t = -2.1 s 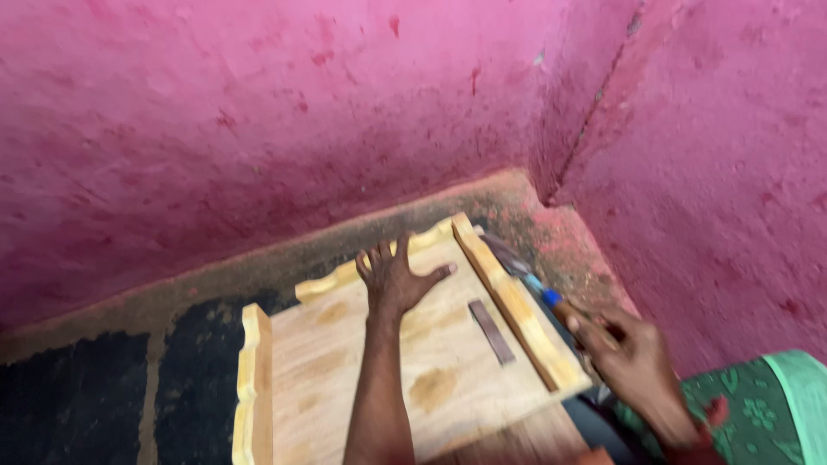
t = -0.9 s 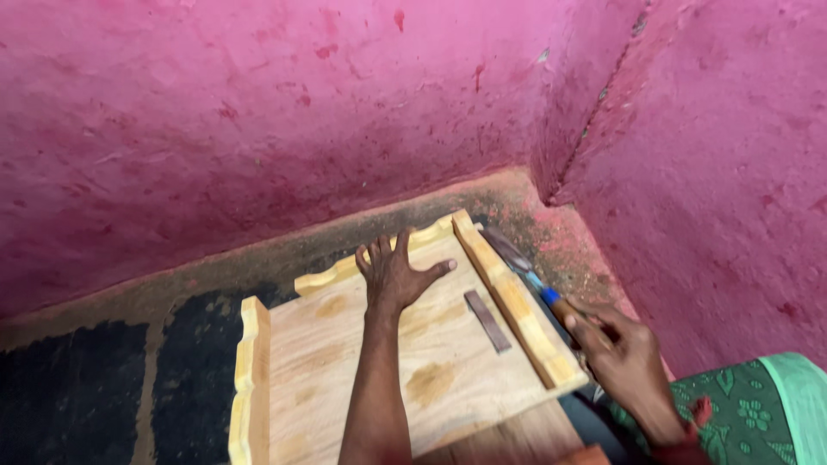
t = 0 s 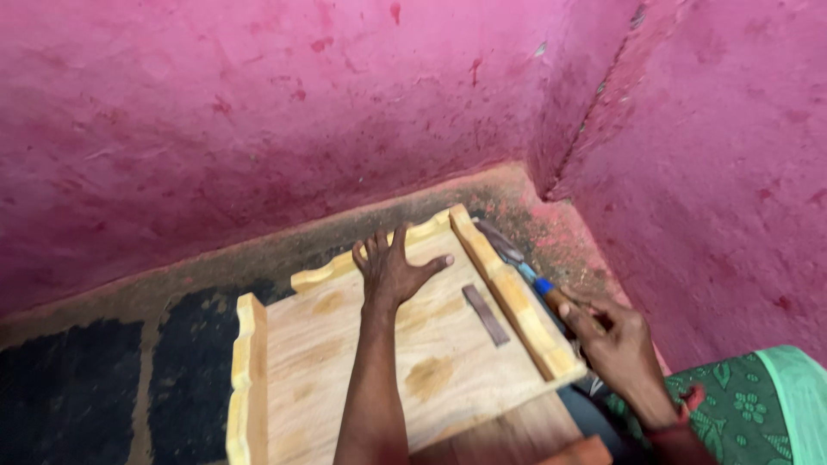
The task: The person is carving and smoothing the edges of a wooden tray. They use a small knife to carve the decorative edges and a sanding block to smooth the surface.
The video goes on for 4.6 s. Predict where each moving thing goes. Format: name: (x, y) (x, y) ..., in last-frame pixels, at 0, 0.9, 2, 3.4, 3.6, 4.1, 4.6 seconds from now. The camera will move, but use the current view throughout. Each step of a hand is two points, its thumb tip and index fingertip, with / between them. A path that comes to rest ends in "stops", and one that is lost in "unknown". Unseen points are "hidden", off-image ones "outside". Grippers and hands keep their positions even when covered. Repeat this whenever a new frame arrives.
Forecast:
flat knife with blue-collared wooden handle: (536, 279) (534, 279) (537, 286) (644, 381) (635, 378) (711, 436) (711, 436)
left hand: (453, 265)/(402, 223) (451, 266)/(401, 225) (450, 262)/(404, 223) (445, 254)/(400, 218) (442, 252)/(397, 219) stops
right hand: (567, 314)/(567, 297) (566, 316)/(566, 298) (565, 307)/(564, 288) (645, 361)/(639, 380) (635, 362)/(632, 384) (817, 454)/(798, 455) (460, 321)/(474, 305)

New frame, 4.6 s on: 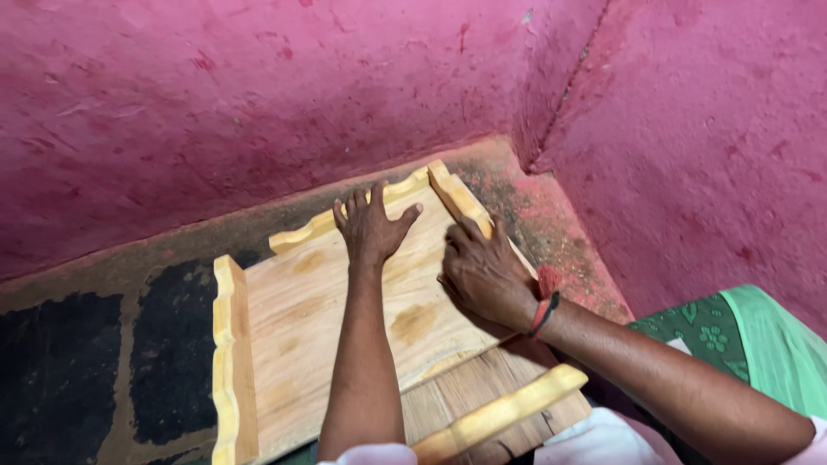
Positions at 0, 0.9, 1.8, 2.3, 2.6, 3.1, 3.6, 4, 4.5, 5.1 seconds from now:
small brown sanding block: hidden hidden (465, 248) (502, 252) (515, 255) (536, 260) (556, 264) (543, 249) (520, 233) hidden
left hand: (423, 210)/(381, 180) (420, 210)/(382, 183) (419, 208)/(383, 182) (418, 207)/(381, 183) (416, 207)/(380, 183) (415, 206)/(380, 181) (425, 203)/(387, 184) (432, 204)/(387, 185) (457, 191)/(416, 174) (461, 191)/(413, 180)
right hand: (440, 272)/(453, 257) (451, 265)/(464, 255) (453, 252)/(447, 230) (482, 210)/(472, 196) (529, 207)/(520, 203) (535, 233)/(524, 212) (544, 233)/(513, 222) (533, 235)/(525, 222) (504, 216)/(507, 218) (523, 248)/(527, 249)

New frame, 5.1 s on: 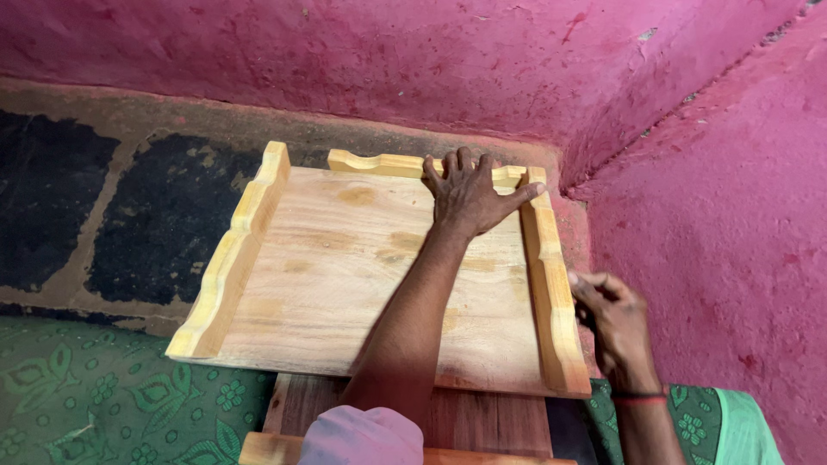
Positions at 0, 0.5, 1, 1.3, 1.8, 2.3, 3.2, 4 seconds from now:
right hand: (573, 280)/(575, 283) (559, 225)/(558, 230) (565, 261)/(565, 268) (557, 211)/(562, 220) (568, 260)/(575, 272) (550, 189)/(554, 198) stops

